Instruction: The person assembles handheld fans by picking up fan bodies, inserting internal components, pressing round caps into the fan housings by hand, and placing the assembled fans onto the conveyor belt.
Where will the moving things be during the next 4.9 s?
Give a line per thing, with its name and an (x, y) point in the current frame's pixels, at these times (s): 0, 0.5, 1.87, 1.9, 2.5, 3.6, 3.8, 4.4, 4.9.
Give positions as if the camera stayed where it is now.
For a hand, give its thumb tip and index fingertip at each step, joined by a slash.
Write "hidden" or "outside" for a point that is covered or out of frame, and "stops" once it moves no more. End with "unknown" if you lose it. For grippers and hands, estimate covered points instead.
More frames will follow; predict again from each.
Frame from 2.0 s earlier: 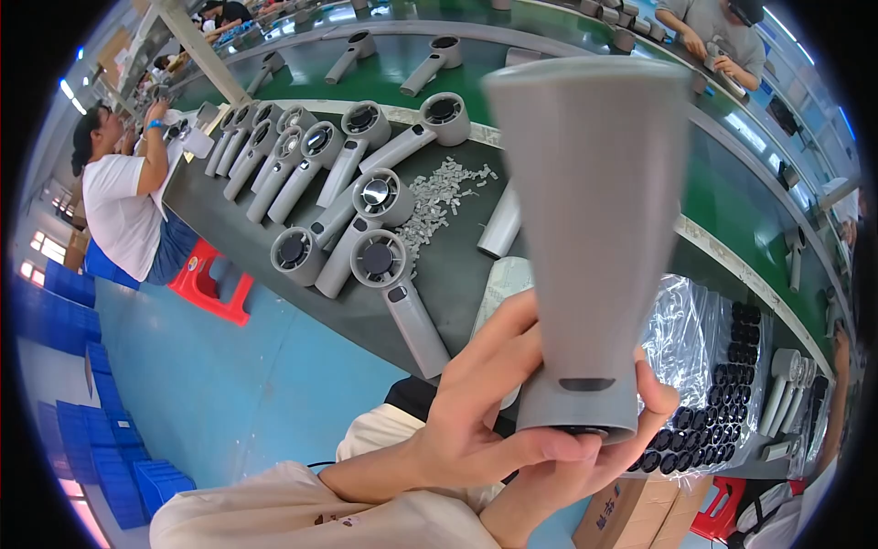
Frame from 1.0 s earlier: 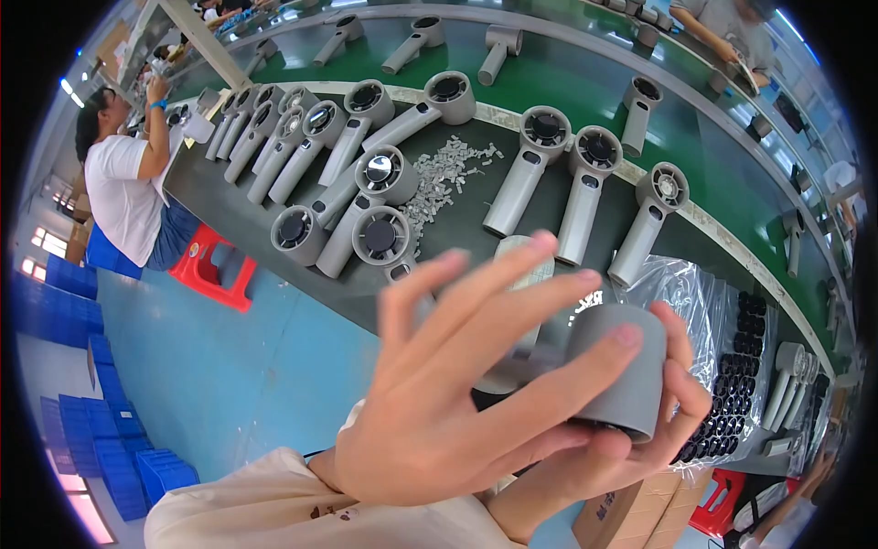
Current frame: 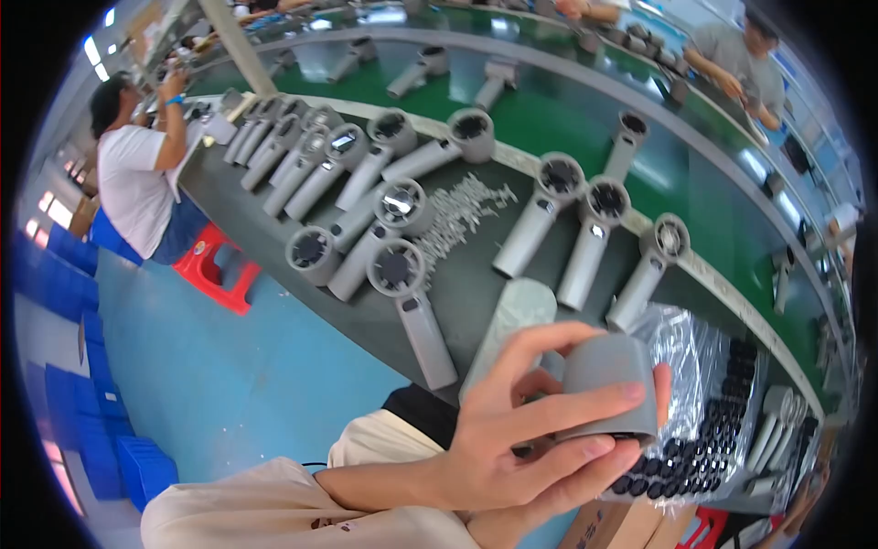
gray handheld fan with black cap: (583, 398) (590, 409) (572, 412) (567, 413) (562, 403) (475, 71) (434, 57) stops
gray handheld fan with exposed motor: (495, 82) (495, 82) (495, 82) (495, 82) (495, 82) hidden hidden hidden (714, 265)
left hand: (612, 446)/(635, 392) (558, 487)/(587, 389) (479, 492)/(522, 440) (437, 538)/(496, 500) (541, 476)/(585, 406) (467, 61)/(474, 50) (432, 48)/(431, 43) (387, 58)/(381, 32) (624, 334)/(658, 267)
right hand: (659, 440)/(650, 369) (627, 471)/(667, 375) (587, 479)/(710, 420) (581, 484)/(708, 421) (518, 475)/(630, 423) (499, 465)/(518, 435) (489, 448)/(510, 414) (495, 467)/(511, 435) (648, 343)/(656, 291)

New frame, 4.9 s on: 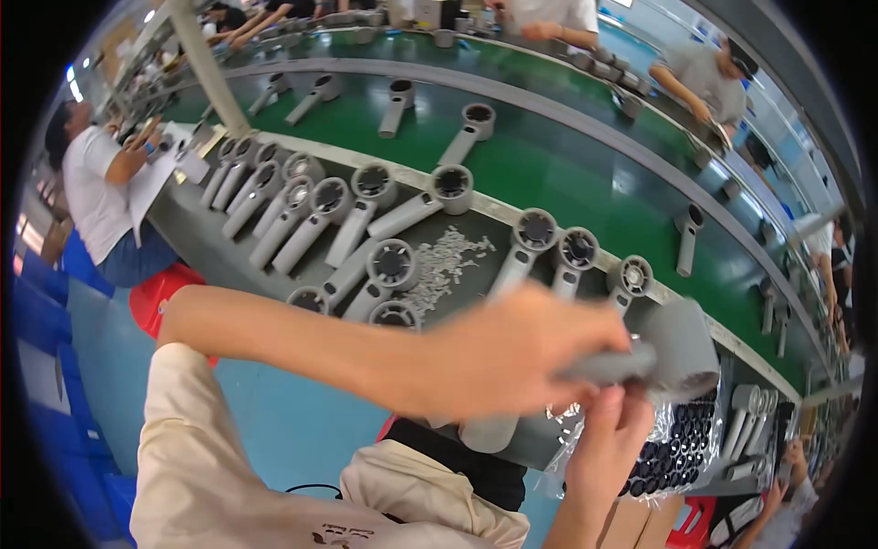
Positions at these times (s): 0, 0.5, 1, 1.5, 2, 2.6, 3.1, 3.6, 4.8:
gray handheld fan with exposed motor: (648, 357) (680, 381) (661, 360) (654, 350) stops
gray handheld fan: (768, 305) (768, 305) (768, 305) (752, 293) (749, 240) (330, 388) (362, 368) (381, 387) (507, 365)
left hand: (586, 379)/(611, 327) (498, 413)/(523, 379) (434, 406)/(445, 387) (418, 395)/(425, 389) (535, 368)/(535, 321) (340, 345)/(386, 338) (307, 327)/(345, 321) (318, 314)/(357, 307) (439, 297)/(472, 315)
right hand: (606, 382)/(612, 332) (656, 373)/(664, 381) (640, 361)/(656, 378) (754, 299)/(763, 306) (747, 279)/(756, 272) (474, 314)/(470, 302) (454, 276)/(452, 267) (441, 279)/(439, 258) (533, 388)/(545, 356)

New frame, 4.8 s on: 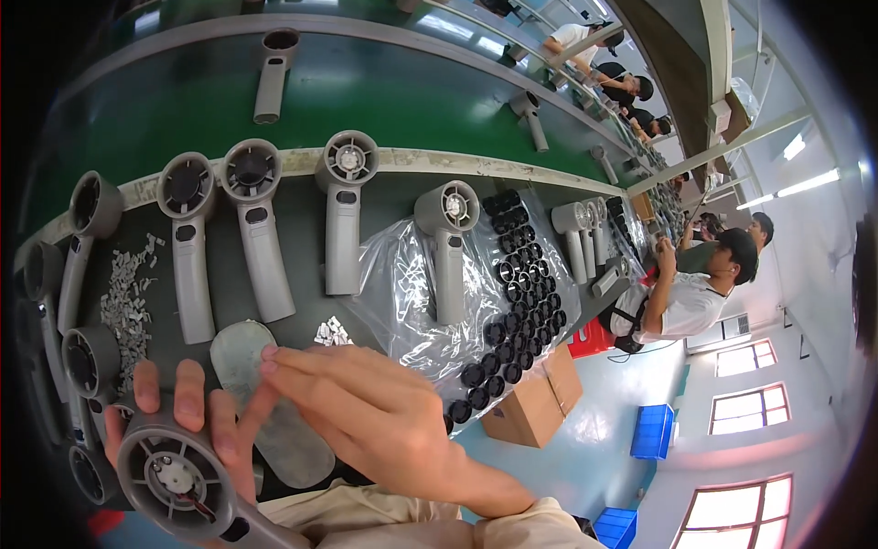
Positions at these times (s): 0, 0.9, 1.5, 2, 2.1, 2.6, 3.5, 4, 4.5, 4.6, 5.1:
gray handheld fan: (213, 508) outside outside outside outside outside (288, 545) outside outside outside outside
left hand: (123, 391)/(162, 391) (203, 398)/(261, 389) (186, 405)/(244, 396) (196, 403)/(256, 399) (196, 402)/(258, 399) (193, 406)/(254, 398) (175, 426)/(239, 413) (214, 407)/(276, 389) (195, 405)/(247, 392) stops
right hand: (315, 396)/(291, 360) (380, 512)/(351, 511) (312, 501)/(283, 516) (338, 510)/(313, 532) (333, 518)/(309, 539) (321, 504)/(292, 519) (331, 505)/(326, 485) (339, 480)/(331, 475) (329, 478)/(299, 486) (329, 483)/(302, 492) (329, 479)/(312, 481)

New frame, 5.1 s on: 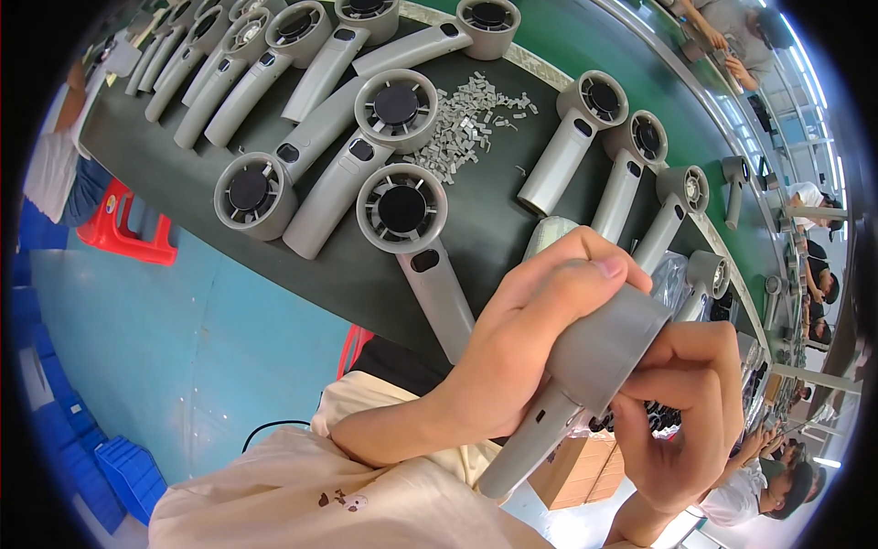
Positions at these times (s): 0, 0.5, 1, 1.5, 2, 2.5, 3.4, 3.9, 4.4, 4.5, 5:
gray handheld fan: (576, 384) (576, 382) (555, 367) (581, 361) (553, 343) (568, 367) (595, 396) (602, 403) stops
round black cap: hidden hidden hidden hidden hidden (666, 398) (671, 411) (689, 410) (687, 421) (687, 420) hidden
left hand: (610, 246)/(634, 278) (586, 242)/(629, 278) (521, 208)/(590, 246) (576, 217)/(615, 251) (532, 194)/(591, 231) (546, 224)/(603, 261) (615, 290)/(649, 312) (622, 312)/(651, 313) (636, 322)/(655, 320) (631, 323)/(656, 320) (629, 320)/(653, 325)
right hand: (599, 387)/(635, 375) (660, 402)/(697, 369) (753, 332)/(752, 328) (739, 382)/(740, 379) (670, 384)/(682, 373) (664, 392)/(674, 388) (625, 468)/(712, 397) (632, 453)/(720, 399) (633, 439)/(706, 422) (628, 450)/(700, 427) (630, 447)/(689, 415)

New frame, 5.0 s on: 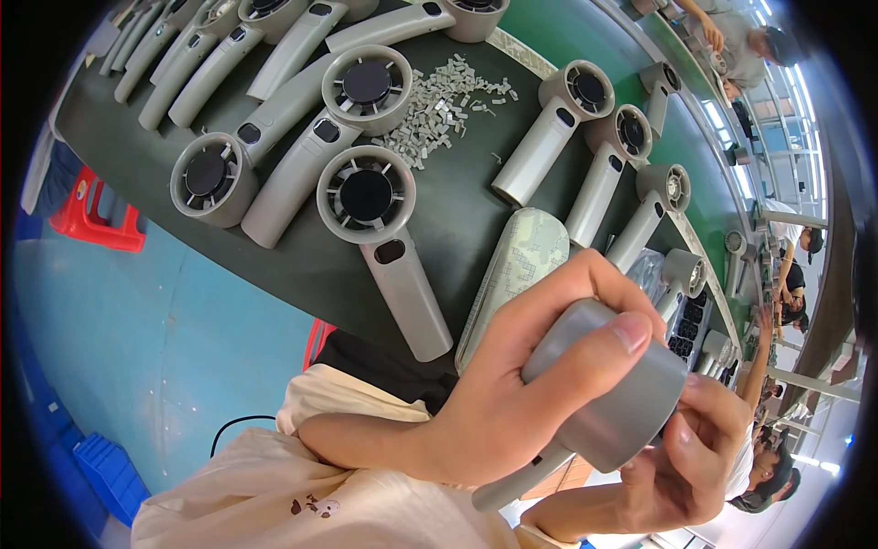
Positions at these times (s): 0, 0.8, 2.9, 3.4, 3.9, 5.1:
gray handheld fan: (590, 409) (577, 402) (661, 376) (645, 386) (688, 368) (680, 445)
round black cap: hidden hidden (668, 398) (654, 396) (682, 444) hidden
left hand: (624, 324)/(643, 328) (615, 297)/(635, 327) (659, 426)/(687, 358) (668, 443)/(698, 347) (654, 477)/(695, 383) (646, 500)/(705, 432)
right hand: (614, 450)/(679, 422) (601, 424)/(644, 404) (657, 431)/(682, 350) (665, 431)/(694, 334) (689, 465)/(697, 376) (668, 508)/(705, 389)

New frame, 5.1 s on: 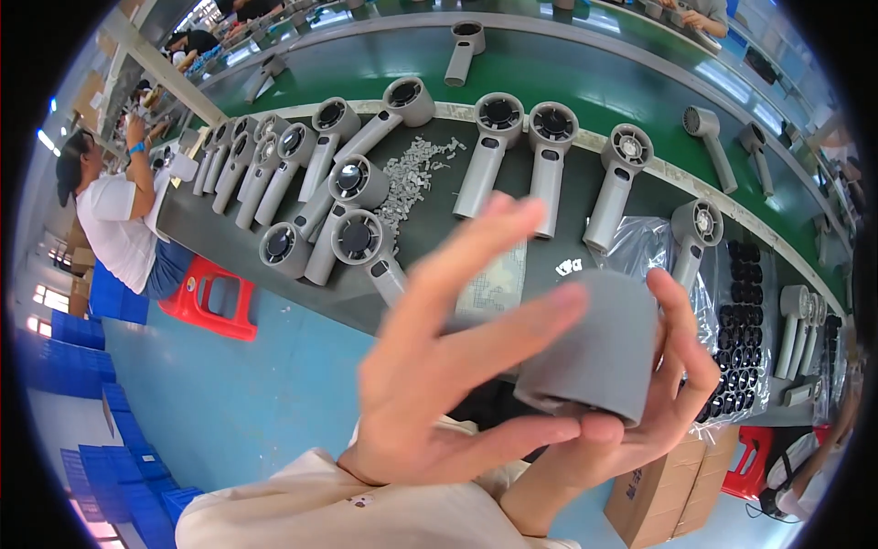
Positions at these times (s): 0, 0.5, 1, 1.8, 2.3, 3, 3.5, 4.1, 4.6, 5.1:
gray handheld fan: (583, 354) (562, 349) (545, 321) (504, 317) (524, 361) (555, 318) (578, 348) (600, 311) (520, 272) (742, 121)
round black cap: hidden hidden (547, 368) hidden hidden (524, 344) (529, 391) (628, 351) (530, 295) hidden
left hand: (564, 441)/(535, 300) (577, 428)/(593, 338) (538, 387)/(543, 293) (530, 362)/(530, 254) (529, 262)/(550, 241) (522, 363)/(476, 278) (526, 402)/(542, 339) (593, 381)/(560, 237) (532, 331)/(474, 215) (397, 257)/(420, 293)
right hand: (591, 452)/(674, 307) (584, 413)/(642, 316) (559, 394)/(623, 274) (500, 355)/(577, 256) (602, 343)/(529, 324) (567, 370)/(574, 252) (572, 352)/(590, 291) (671, 348)/(608, 272) (544, 373)/(616, 310) (738, 133)/(753, 142)

